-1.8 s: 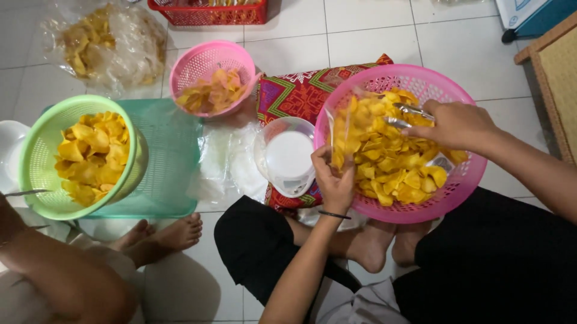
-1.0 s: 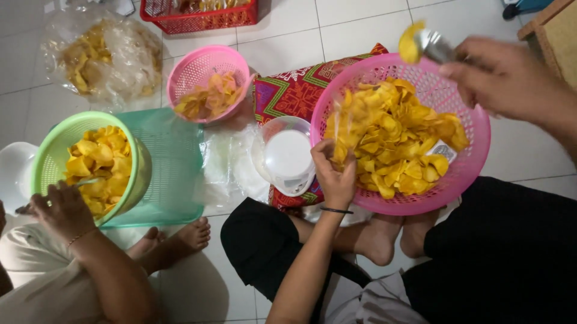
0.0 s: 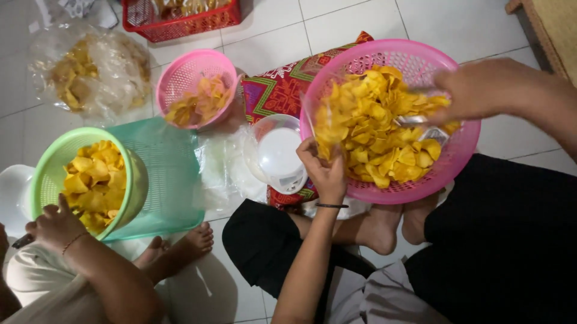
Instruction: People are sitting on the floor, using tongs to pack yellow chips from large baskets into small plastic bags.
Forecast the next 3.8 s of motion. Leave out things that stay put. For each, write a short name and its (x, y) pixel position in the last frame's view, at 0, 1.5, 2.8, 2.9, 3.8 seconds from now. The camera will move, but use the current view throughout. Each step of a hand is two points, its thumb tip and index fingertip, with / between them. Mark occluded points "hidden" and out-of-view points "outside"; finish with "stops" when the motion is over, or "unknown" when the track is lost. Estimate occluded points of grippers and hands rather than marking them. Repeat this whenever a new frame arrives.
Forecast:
metal tongs: (422, 105) (392, 128) (410, 50) (430, 16) (432, 39)
small clear plastic bag with chips: (328, 124) (329, 128) (335, 119) (336, 120) (283, 120)
yellow chip: hidden hidden (376, 55) (390, 19) hidden
left hand: (338, 148)/(316, 139) (336, 147)/(317, 141) (341, 146)/(322, 137) (341, 144)/(321, 135) (290, 142)/(272, 132)
right hand: (433, 125)/(457, 96) (401, 148)/(404, 111) (422, 67)/(423, 60) (446, 39)/(444, 39) (432, 57)/(438, 46)

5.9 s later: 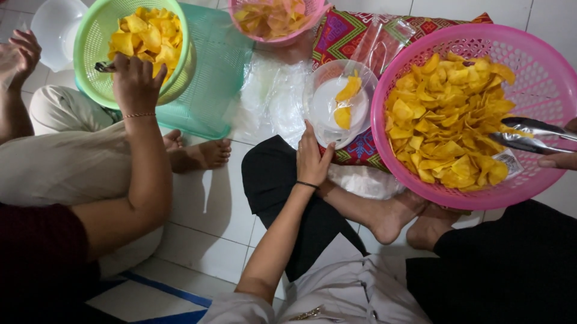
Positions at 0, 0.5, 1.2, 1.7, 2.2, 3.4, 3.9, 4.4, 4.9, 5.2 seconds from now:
metal tongs: hidden hidden (541, 137) (541, 144) (503, 161) (477, 137) (478, 134) (517, 109) (478, 124) (486, 121)
small clear plastic bag with chips: (355, 85) (355, 85) (355, 85) (355, 85) (354, 91) (417, 92) (417, 97) (405, 92) (408, 97) (412, 95)
left hand: (333, 144)/(306, 120) (334, 145)/(309, 120) (329, 146)/(309, 124) (314, 142)/(297, 125) (352, 116)/(339, 90) (433, 125)/(415, 108) (432, 128)/(424, 114) (423, 123)/(412, 111) (424, 125)/(416, 115) (429, 126)/(420, 116)

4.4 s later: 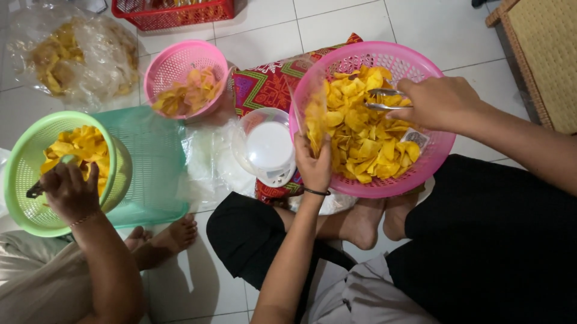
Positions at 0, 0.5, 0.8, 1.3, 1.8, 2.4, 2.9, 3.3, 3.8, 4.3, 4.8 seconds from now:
metal tongs: (389, 100) (372, 121) (376, 116) (374, 121) (383, 117) (400, 68) (402, 72) (412, 64) (377, 113) (387, 107) (381, 134)
small clear plastic bag with chips: (312, 114) (316, 117) (317, 115) (318, 115) (320, 115) (334, 114) (337, 113) (312, 120) (321, 118) stops
yellow chip: hidden hidden hidden hidden (356, 119) (346, 57) (333, 120) hidden hidden hidden hidden
right hand: (393, 116)/(404, 87) (382, 139)/(386, 106) (384, 134)/(393, 103) (390, 131)/(391, 114) (390, 124)/(392, 114) (408, 91)/(404, 74) (409, 86)/(412, 68) (416, 89)/(427, 62) (387, 137)/(401, 102) (391, 123)/(402, 102) (393, 151)/(401, 127)

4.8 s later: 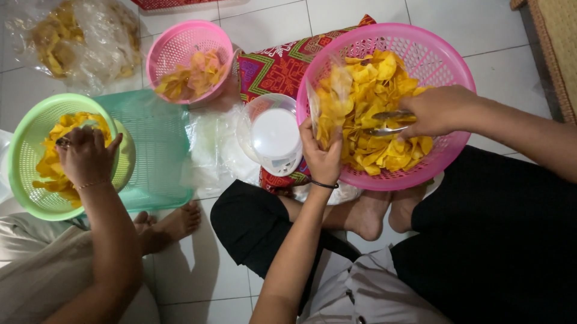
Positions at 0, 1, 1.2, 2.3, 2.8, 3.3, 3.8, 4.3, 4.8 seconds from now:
metal tongs: (391, 122) (392, 124) (388, 125) (402, 102) (450, 59) (438, 73) (419, 91) (383, 120) (380, 122)
small clear plastic bag with chips: (330, 106) (331, 107) (331, 106) (332, 106) (344, 104) (349, 107) (330, 107) stops
yellow chip: hidden hidden hidden (371, 103) (396, 51) (361, 88) hidden hidden hidden
right hand: (403, 141)/(412, 116) (407, 140)/(413, 111) (401, 135)/(406, 111) (409, 116)/(417, 101) (469, 85)/(456, 66) (450, 102)/(441, 77) (421, 116)/(437, 94) (402, 122)/(403, 112) (391, 129)/(401, 113)

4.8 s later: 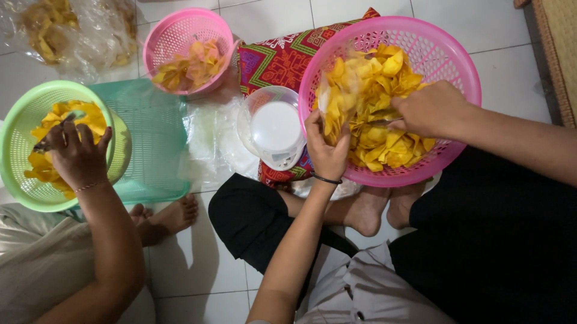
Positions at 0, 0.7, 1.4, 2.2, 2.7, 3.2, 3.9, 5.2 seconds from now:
metal tongs: (384, 118) (428, 58) (436, 52) (468, 51) (442, 54) (439, 63) (442, 62) (445, 68)
small clear plastic bag with chips: (338, 101) (344, 103) (340, 101) (267, 104) (273, 105) (273, 105) (273, 105) (167, 39)
left hand: (345, 126)/(322, 112) (349, 130)/(324, 109) (349, 129)/(319, 107) (252, 130)/(234, 115) (301, 189)/(275, 164) (297, 176)/(285, 161) (297, 201)/(295, 178) (134, 6)/(132, 13)
right hand: (395, 125)/(405, 109) (434, 75)/(436, 61) (436, 79)/(441, 49) (457, 72)/(459, 68) (438, 77)/(439, 70) (441, 87)/(441, 64) (443, 87)/(446, 61) (445, 89)/(447, 64)

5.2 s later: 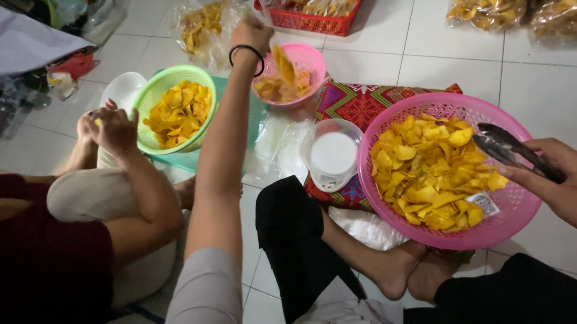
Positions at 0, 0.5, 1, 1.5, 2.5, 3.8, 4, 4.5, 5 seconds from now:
metal tongs: (516, 153) (510, 157) (501, 162) (491, 171) (490, 168) (435, 201) (406, 227) (383, 227) (393, 215)
small clear plastic bag with chips: (280, 59) (296, 80) (301, 85) stops
small empty clear plastic bag: hidden hidden hidden hidden hidden (340, 251) (352, 226) (367, 230) (360, 231)
left hand: (269, 31)/(265, 35) (292, 86)/(294, 89) (339, 75)/(338, 71) (357, 239)/(355, 228) (360, 225)/(356, 224) (347, 220)/(357, 212) (353, 223)/(359, 218) (340, 211)/(352, 207) (361, 236)/(356, 237)
right hand: (510, 172)/(520, 150) (504, 181)/(513, 155) (493, 195)/(512, 155) (489, 192)/(501, 171) (486, 194)/(498, 168) (446, 216)/(439, 207) (408, 238)/(391, 206) (411, 232)/(397, 215) (410, 231)/(394, 206)

